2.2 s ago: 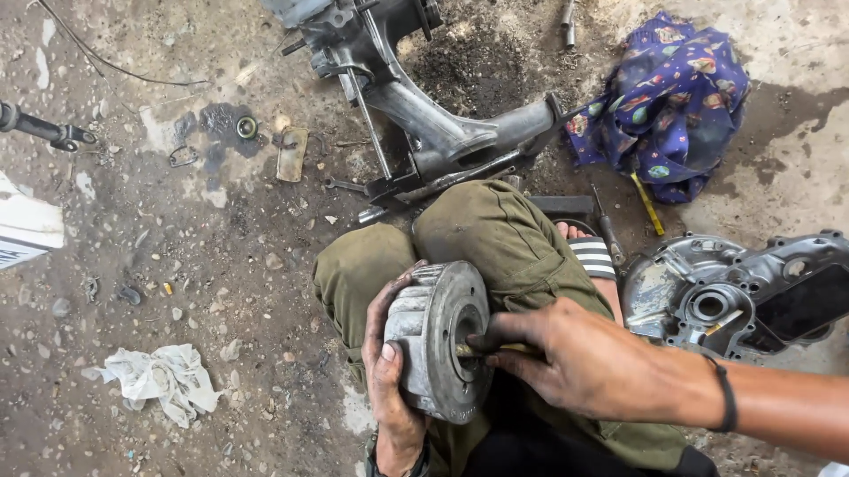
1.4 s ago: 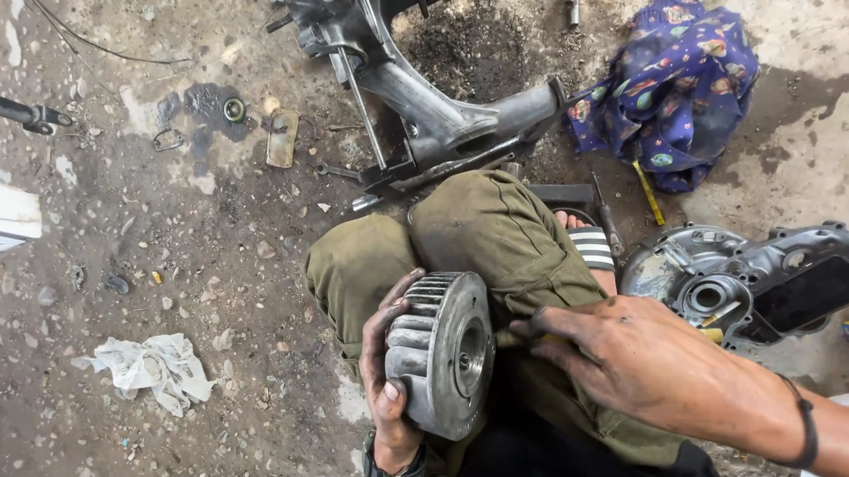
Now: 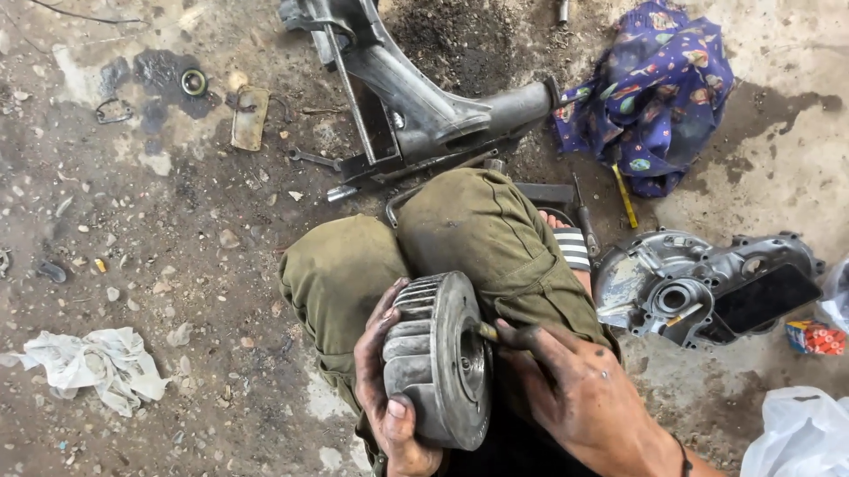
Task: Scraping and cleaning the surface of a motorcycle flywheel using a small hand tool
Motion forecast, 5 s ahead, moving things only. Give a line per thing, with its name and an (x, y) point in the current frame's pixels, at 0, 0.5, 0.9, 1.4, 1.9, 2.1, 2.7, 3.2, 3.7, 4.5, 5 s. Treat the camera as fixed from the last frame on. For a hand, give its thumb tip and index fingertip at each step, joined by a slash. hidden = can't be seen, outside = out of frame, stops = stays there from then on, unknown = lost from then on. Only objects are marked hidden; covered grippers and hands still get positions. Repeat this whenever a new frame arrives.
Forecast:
finned metal flywheel: (439, 359) (438, 373) (441, 369) (430, 367) (426, 360) (424, 359) (440, 372) (434, 380) (431, 377) (437, 380) (441, 382)
yellow-handled wire brush: (531, 352) (531, 370) (532, 345) (520, 351) (520, 333) (524, 337) (562, 345) stops
left hand: (399, 407)/(401, 319) (402, 416)/(403, 325) (401, 412)/(397, 324) (386, 393)/(394, 307) (364, 374)/(382, 295) (367, 378)/(383, 295) (395, 403)/(398, 309) (395, 405)/(406, 318) (394, 410)/(408, 320) (400, 414)/(410, 322) (405, 423)/(412, 330)
right hand: (516, 368)/(501, 337) (507, 367)/(507, 352) (507, 359)/(502, 333) (502, 360)/(498, 341) (492, 337)/(480, 320) (492, 340)/(482, 326) (525, 359)/(518, 340) (521, 359)/(524, 348) (525, 363)/(525, 349) (524, 361)/(534, 355) (520, 364)/(517, 357)

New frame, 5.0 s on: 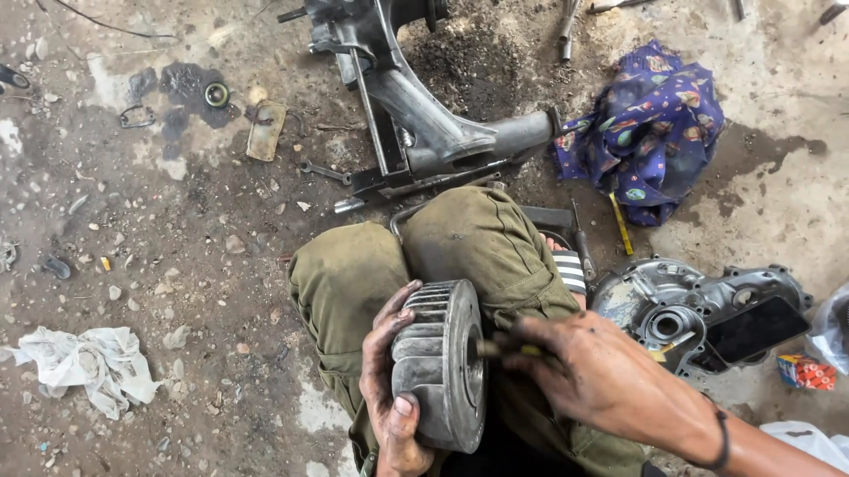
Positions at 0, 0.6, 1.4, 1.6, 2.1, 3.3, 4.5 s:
finned metal flywheel: (439, 364) (435, 356) (431, 364) (433, 362) (439, 363) (449, 376) (466, 369)
yellow-handled wire brush: (554, 352) (550, 350) (546, 364) (556, 355) (565, 369) (524, 379) (579, 414)
left hand: (405, 397)/(413, 317) (399, 388)/(409, 310) (391, 387)/(406, 308) (393, 388)/(408, 309) (400, 394)/(412, 316) (425, 427)/(422, 334) (440, 428)/(428, 344)
right hand: (513, 363)/(511, 357) (514, 357)/(507, 349) (519, 358)/(510, 349) (525, 357)/(526, 351) (517, 375)/(524, 363) (493, 367)/(495, 365) (526, 399)/(521, 390)

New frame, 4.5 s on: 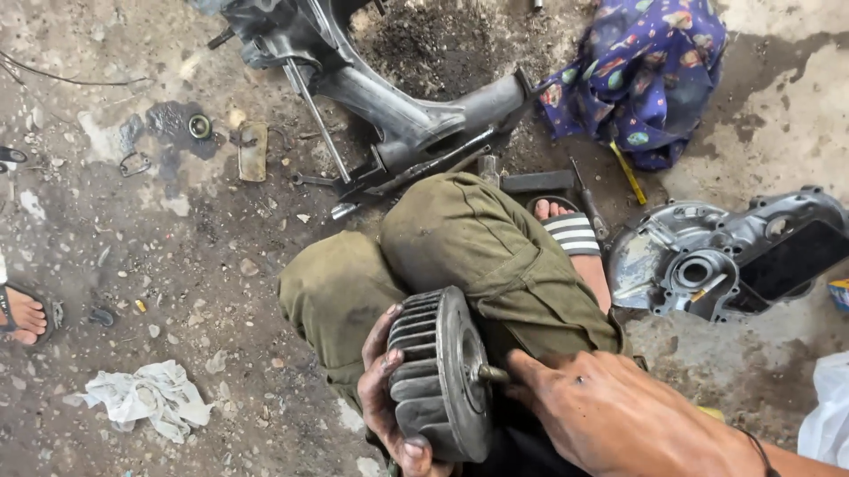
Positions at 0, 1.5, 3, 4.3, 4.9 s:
finned metal flywheel: (439, 374) (455, 383) (432, 372) (406, 381) (411, 376)
yellow-handled wire brush: (584, 392) (590, 370) (522, 392) (530, 290) (513, 313)
left hand: (415, 439)/(399, 353) (439, 455)/(424, 372) (393, 441)/(384, 359) (327, 395)/(364, 301) (321, 384)/(358, 297)
right hand: (527, 384)/(521, 375) (536, 385)/(526, 365) (480, 388)/(476, 387) (465, 374)/(447, 363) (464, 354)/(460, 346)

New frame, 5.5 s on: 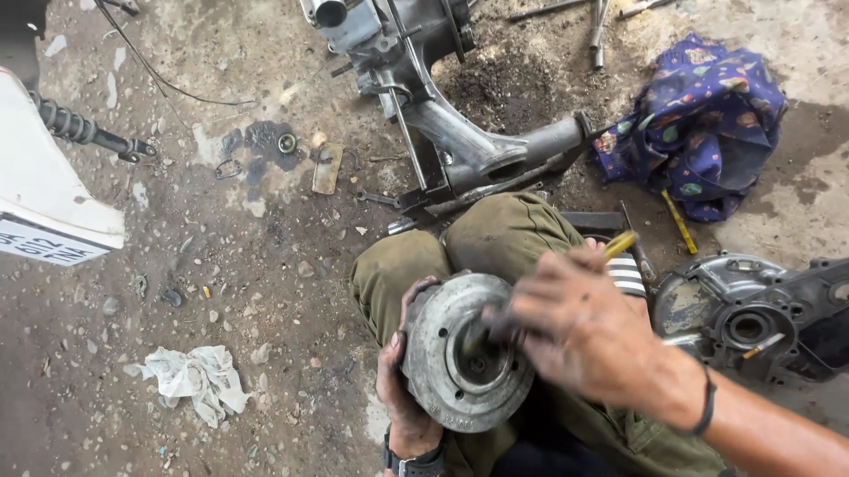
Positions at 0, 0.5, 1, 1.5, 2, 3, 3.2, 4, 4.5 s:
finned metal flywheel: (468, 351) (464, 349) (455, 351) (465, 342) (469, 340) (485, 160) (467, 152) (429, 160) (431, 165)
yellow-handled wire brush: (554, 291) (552, 334) (541, 351) (555, 339) (576, 327) (545, 254) (533, 253) (619, 241) (571, 191)
left hand: (398, 339)/(431, 281) (391, 371)/(404, 356) (388, 390)/(392, 367) (428, 385)/(419, 370) (428, 377)/(403, 360) (467, 219)/(385, 118) (452, 195)/(378, 133) (466, 185)/(434, 213) (418, 215)/(369, 194)
right hand: (511, 338)/(507, 343) (509, 336)/(514, 337) (490, 346)/(496, 336) (509, 337)/(522, 328) (516, 328)/(521, 320) (522, 211)/(522, 197) (525, 196)/(520, 195) (645, 225)/(618, 212) (554, 216)/(544, 216)

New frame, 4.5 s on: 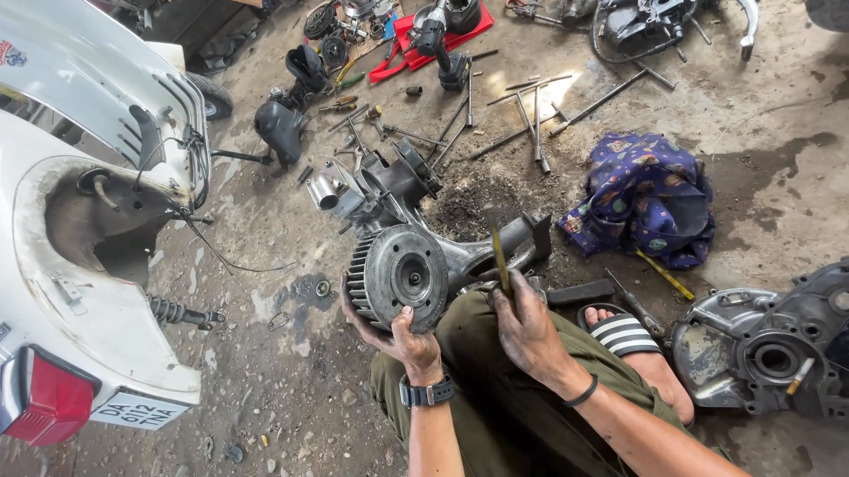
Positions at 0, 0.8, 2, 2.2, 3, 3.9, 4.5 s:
finned metal flywheel: (398, 278) (398, 277) (396, 278) (397, 279) (399, 300) (424, 461) hidden
yellow-handled wire brush: (504, 272) (480, 283) (477, 337) (478, 335) (550, 274) hidden hidden
black finned cylinder head with spark plug: hidden hidden hidden hidden hidden (732, 304) outside
left hand: (400, 315)/(357, 306) (402, 308)/(388, 300) (398, 318)/(341, 288) (400, 319)/(343, 284) (428, 335)/(358, 304) outside/(365, 474) outside
right hand: (497, 292)/(492, 294) (489, 308)/(479, 319) (487, 351)/(498, 346) (489, 350)/(497, 345) (564, 295)/(561, 288) (752, 317)/(693, 279) outside/(495, 404)

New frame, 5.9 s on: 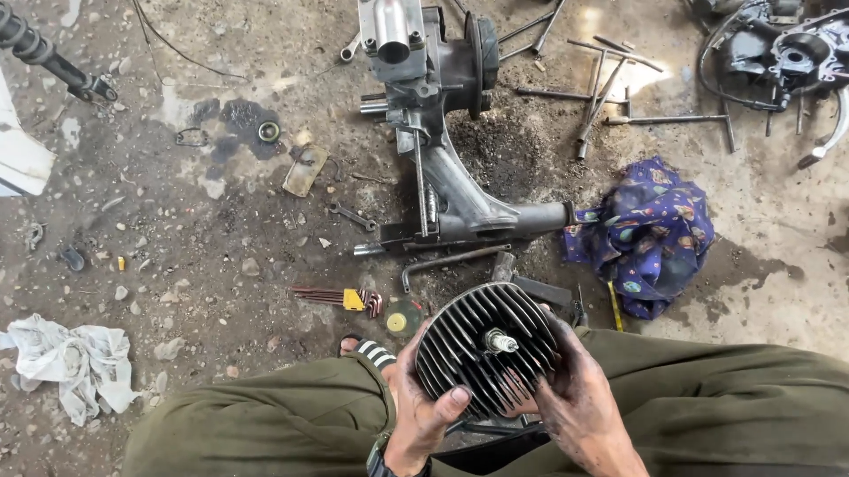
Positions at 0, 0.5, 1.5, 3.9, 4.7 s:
black finned cylinder head with spark plug: (486, 350) (457, 335) (468, 335) (727, 251) (646, 282)
left hand: (463, 394)/(423, 326) (442, 377)/(424, 324) (463, 400)/(428, 309) (448, 324)/(429, 301) (346, 312)/(341, 287)
right hand: (533, 367)/(531, 307) (519, 352)/(520, 302) (544, 334)/(523, 312) (757, 244)/(787, 244) (675, 274)/(680, 308)

